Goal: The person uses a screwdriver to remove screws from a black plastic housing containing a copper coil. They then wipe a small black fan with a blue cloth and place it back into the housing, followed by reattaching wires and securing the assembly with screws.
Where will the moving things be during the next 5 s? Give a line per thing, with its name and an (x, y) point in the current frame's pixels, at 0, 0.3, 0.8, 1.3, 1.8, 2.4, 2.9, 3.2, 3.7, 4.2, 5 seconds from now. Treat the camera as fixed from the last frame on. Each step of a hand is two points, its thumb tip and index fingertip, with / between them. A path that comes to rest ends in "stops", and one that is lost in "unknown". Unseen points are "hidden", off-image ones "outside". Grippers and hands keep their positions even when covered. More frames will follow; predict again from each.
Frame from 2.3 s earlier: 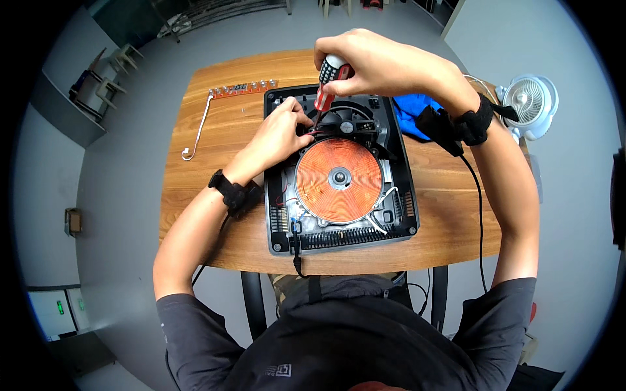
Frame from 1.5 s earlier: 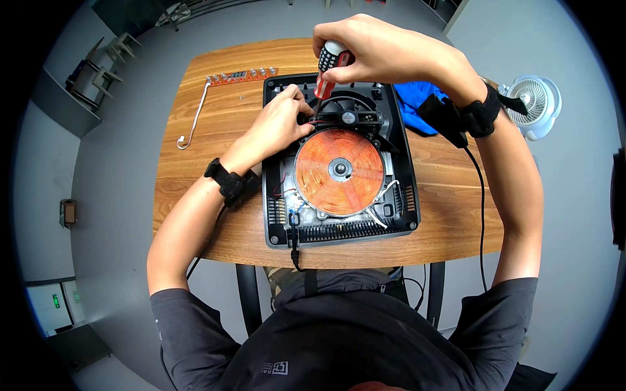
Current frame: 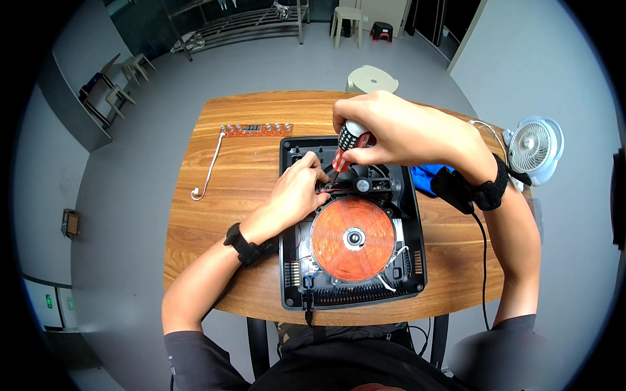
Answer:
screwdriver with red, black and white handle: (343, 155) (343, 153) (342, 154) (342, 154) (341, 154) (335, 164) (332, 163) (326, 164) (331, 168) (328, 163) (329, 162)
left hand: (325, 196)/(324, 180) (325, 197)/(324, 181) (324, 198)/(324, 182) (325, 197)/(324, 180) (324, 197)/(323, 182) (319, 194)/(315, 178) (319, 192)/(315, 177) stops
right hand: (354, 150)/(351, 129) (353, 151)/(349, 127) (351, 151)/(348, 127) (353, 150)/(348, 129) (337, 153)/(349, 130) (319, 148)/(343, 135) (311, 144)/(308, 114) (311, 138)/(316, 122) (322, 142)/(323, 134) (316, 137)/(314, 125) (311, 137)/(312, 118)

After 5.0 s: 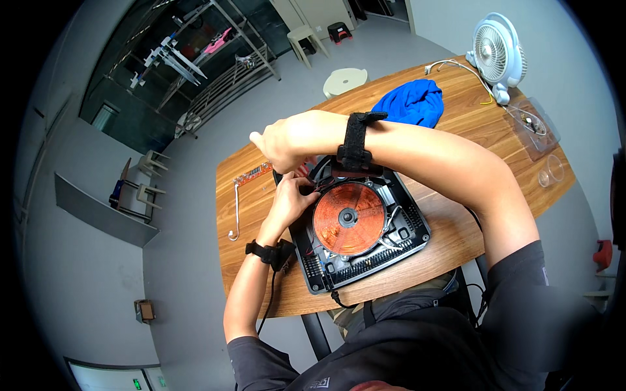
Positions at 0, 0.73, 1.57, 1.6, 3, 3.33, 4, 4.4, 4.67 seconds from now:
right hand: (278, 159)/(276, 146) (277, 161)/(276, 148) (288, 160)/(289, 156) (286, 160)/(287, 155) (285, 165)/(294, 149) (285, 165)/(292, 139) (286, 165)/(287, 145) (288, 160)/(286, 142) (288, 163)/(296, 150)

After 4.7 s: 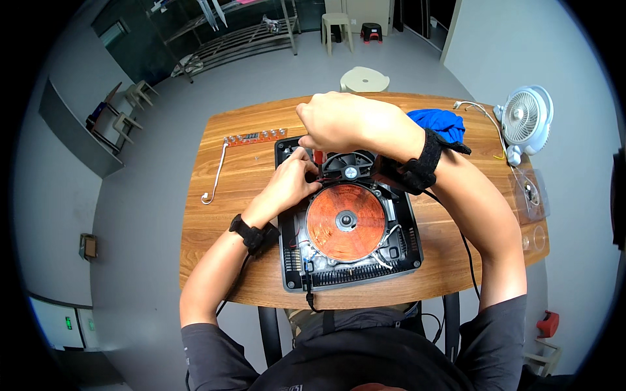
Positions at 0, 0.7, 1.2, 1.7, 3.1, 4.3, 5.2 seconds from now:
screwdriver with red, black and white handle: (317, 154) (323, 163) (327, 168) (333, 160) (432, 165) (429, 173) (433, 183)
left hand: (318, 187)/(314, 174) (317, 188)/(314, 171) (317, 186)/(314, 169) (315, 182)/(314, 168) (249, 183)/(247, 176) (258, 144)/(259, 130) (258, 132)/(263, 120)
right hand: (307, 142)/(318, 131) (313, 151)/(323, 133) (317, 157)/(328, 139) (320, 153)/(330, 132) (439, 177)/(450, 169) (423, 175)/(444, 174) (355, 134)/(365, 124)

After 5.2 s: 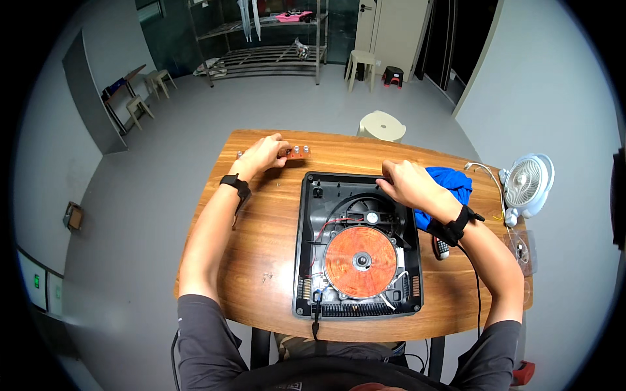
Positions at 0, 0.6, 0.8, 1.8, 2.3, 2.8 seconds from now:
orange control circuit board with white cable: (277, 153) (352, 165) (369, 173) (366, 183) (359, 185) (361, 185)
left hand: (283, 158)/(289, 147) (349, 174)/(360, 162) (367, 181)/(377, 169) (370, 192)/(373, 181) (311, 179)/(321, 169) (319, 191)/(319, 177)
right hand: (380, 182)/(389, 174) (385, 184)/(388, 155) (390, 189)/(392, 165) (393, 197)/(392, 182) stops

